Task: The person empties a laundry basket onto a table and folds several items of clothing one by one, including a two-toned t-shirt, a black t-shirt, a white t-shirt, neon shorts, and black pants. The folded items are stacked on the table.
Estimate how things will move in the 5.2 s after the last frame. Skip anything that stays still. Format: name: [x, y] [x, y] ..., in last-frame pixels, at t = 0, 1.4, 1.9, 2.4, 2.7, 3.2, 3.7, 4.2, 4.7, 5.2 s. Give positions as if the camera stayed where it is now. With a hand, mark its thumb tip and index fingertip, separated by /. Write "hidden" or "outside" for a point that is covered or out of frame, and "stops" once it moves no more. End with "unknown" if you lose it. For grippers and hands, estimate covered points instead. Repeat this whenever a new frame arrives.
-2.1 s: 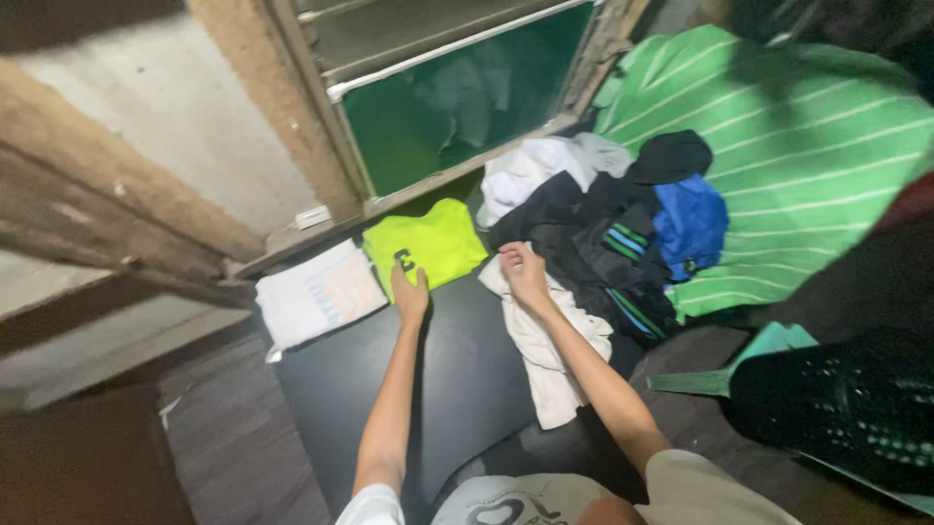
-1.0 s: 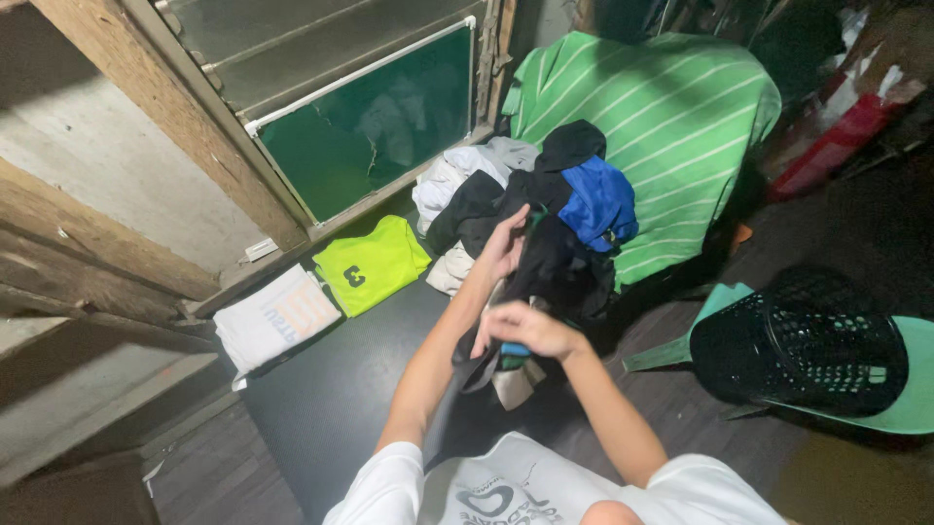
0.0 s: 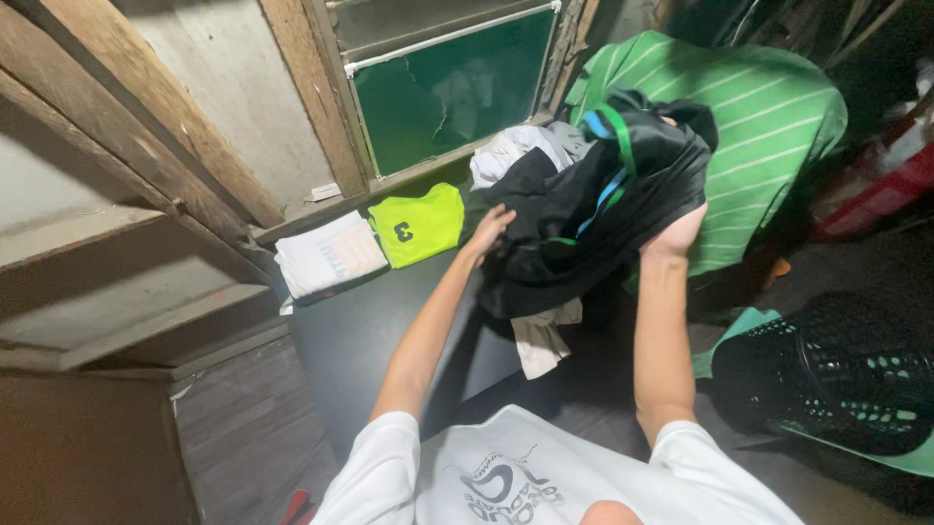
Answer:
black pants with green and blue stripes: [598, 204] [329, 244] [344, 286] [319, 320] [302, 271] [331, 317] [321, 326] [367, 248] [327, 219] [426, 348]
left hand: [516, 213]/[505, 204] [196, 242]/[168, 217] [333, 206]/[319, 179] [263, 162]/[238, 155] [209, 199]/[180, 201] [214, 222]/[189, 240] [316, 240]/[272, 225] [323, 169]/[307, 133] unknown
right hand: [695, 160]/[674, 134] [396, 80]/[376, 76] [334, 177]/[342, 160] [331, 290]/[332, 245] [402, 176]/[397, 159] [387, 164]/[396, 153] [327, 262]/[327, 230] [363, 258]/[354, 260] [513, 301]/[506, 300] [533, 318]/[562, 316]

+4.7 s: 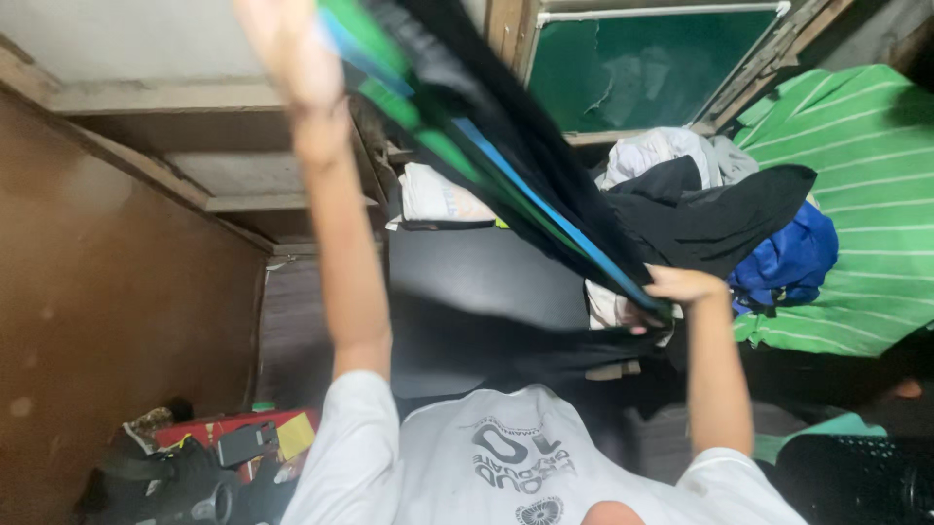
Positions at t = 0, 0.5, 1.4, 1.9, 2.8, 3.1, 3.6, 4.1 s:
black pants with green and blue stripes: [489, 146] [518, 303] [560, 312] [558, 292] [572, 301] [570, 303] [466, 294] [455, 295]
right hand: [633, 295]/[622, 292] [636, 322]/[662, 333] [704, 347]/[722, 361] [722, 329]/[733, 333] [755, 335]/[767, 324] [751, 342]/[760, 329] [523, 264]/[527, 243] [484, 290]/[490, 281]

